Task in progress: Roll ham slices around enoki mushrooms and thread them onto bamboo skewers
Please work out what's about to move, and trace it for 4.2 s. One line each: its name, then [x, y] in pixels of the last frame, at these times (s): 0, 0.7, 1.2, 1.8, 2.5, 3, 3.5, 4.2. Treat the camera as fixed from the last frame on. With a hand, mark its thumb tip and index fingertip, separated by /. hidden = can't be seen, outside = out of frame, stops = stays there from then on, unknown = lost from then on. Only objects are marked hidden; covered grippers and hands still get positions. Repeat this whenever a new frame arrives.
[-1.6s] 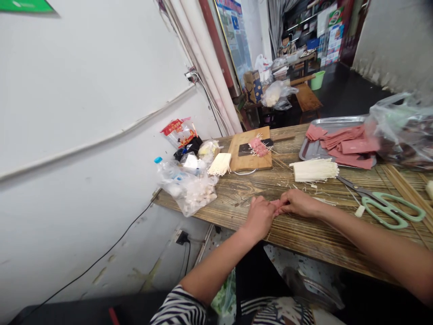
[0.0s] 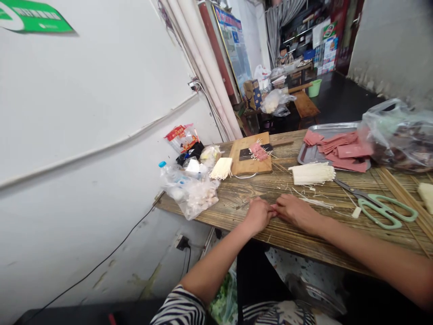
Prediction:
left hand: [276, 212]/[275, 217] [275, 213]/[276, 212] [275, 209]/[277, 213] [276, 209]/[276, 211] [275, 207]/[276, 208] [276, 205]/[276, 210] [276, 209]/[275, 205] [276, 207]/[282, 204]

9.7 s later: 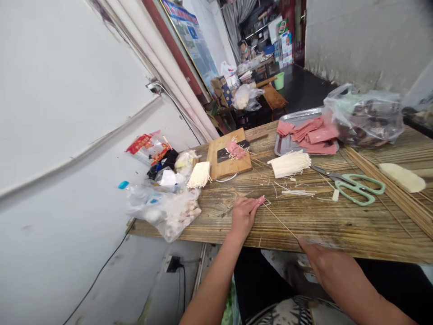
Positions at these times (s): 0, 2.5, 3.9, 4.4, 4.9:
pink ham roll with enoki: [259, 201] [257, 199] [301, 196] stops
bamboo skewer: [282, 223] [281, 219] [336, 220] stops
left hand: [260, 204]/[266, 199] [258, 202]/[261, 198] [237, 220]/[241, 213] [251, 217]/[254, 213] [249, 217]/[252, 212]
right hand: [319, 255]/[298, 237] [336, 149]/[337, 151] [255, 215]/[262, 218] [288, 165]/[290, 165] [280, 176]/[284, 175]

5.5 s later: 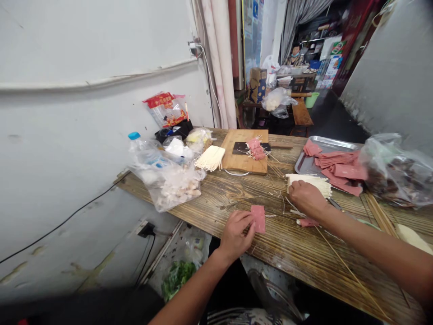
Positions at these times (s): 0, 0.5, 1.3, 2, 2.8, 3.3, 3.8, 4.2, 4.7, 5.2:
small bunch of enoki mushrooms: hidden hidden [321, 180] [341, 189] [309, 195] [306, 193] [299, 194] [268, 208] [259, 221] [259, 221]
left hand: [253, 224]/[259, 220] [254, 225]/[259, 222] [266, 215]/[273, 212] [335, 196]/[336, 199] [310, 197]/[304, 202] [309, 193]/[309, 194] [294, 195]/[301, 188] [271, 209]/[269, 206] [257, 223]/[259, 224] [258, 225]/[261, 226]
right hand: [296, 194]/[294, 195] [295, 189]/[295, 191] [321, 176]/[320, 180] [351, 185]/[337, 185] [317, 196]/[319, 202] [307, 193]/[311, 203] [299, 197]/[300, 198] [269, 207]/[270, 209] [262, 222]/[260, 224] [263, 227]/[259, 229]

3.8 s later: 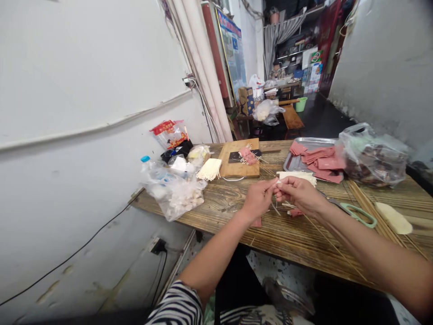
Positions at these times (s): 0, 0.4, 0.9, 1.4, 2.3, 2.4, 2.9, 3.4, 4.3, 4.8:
pink ham slice: [256, 221] [256, 221] [256, 221] [253, 214] [253, 211] stops
small bunch of enoki mushrooms: [277, 185] [254, 200] [253, 216] [254, 216] [255, 216] [255, 216] hidden hidden hidden hidden
left hand: [275, 186]/[280, 180] [257, 200]/[257, 199] [252, 217]/[255, 219] [253, 219]/[257, 221] [254, 222]/[258, 221] [255, 219]/[258, 219] [252, 214]/[256, 214] [256, 219]/[258, 216] [253, 218]/[254, 216] [254, 214]/[253, 218]
right hand: [274, 186]/[279, 188] [253, 198]/[257, 201] [256, 215]/[256, 219] [257, 220]/[256, 223] [258, 218]/[256, 222] [258, 216]/[257, 220] [260, 212]/[260, 217] [260, 209]/[261, 214] [252, 216]/[254, 220] [253, 213]/[255, 218]

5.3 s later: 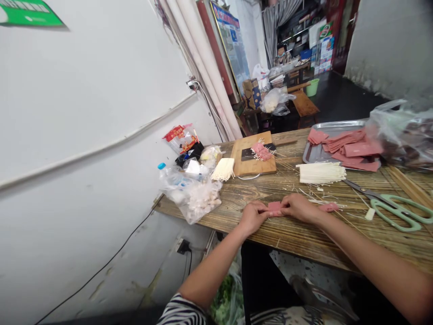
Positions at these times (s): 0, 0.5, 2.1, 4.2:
left hand: [273, 213]/[272, 212] [281, 216]/[281, 214] [277, 213]/[278, 212] [275, 209]/[275, 207]

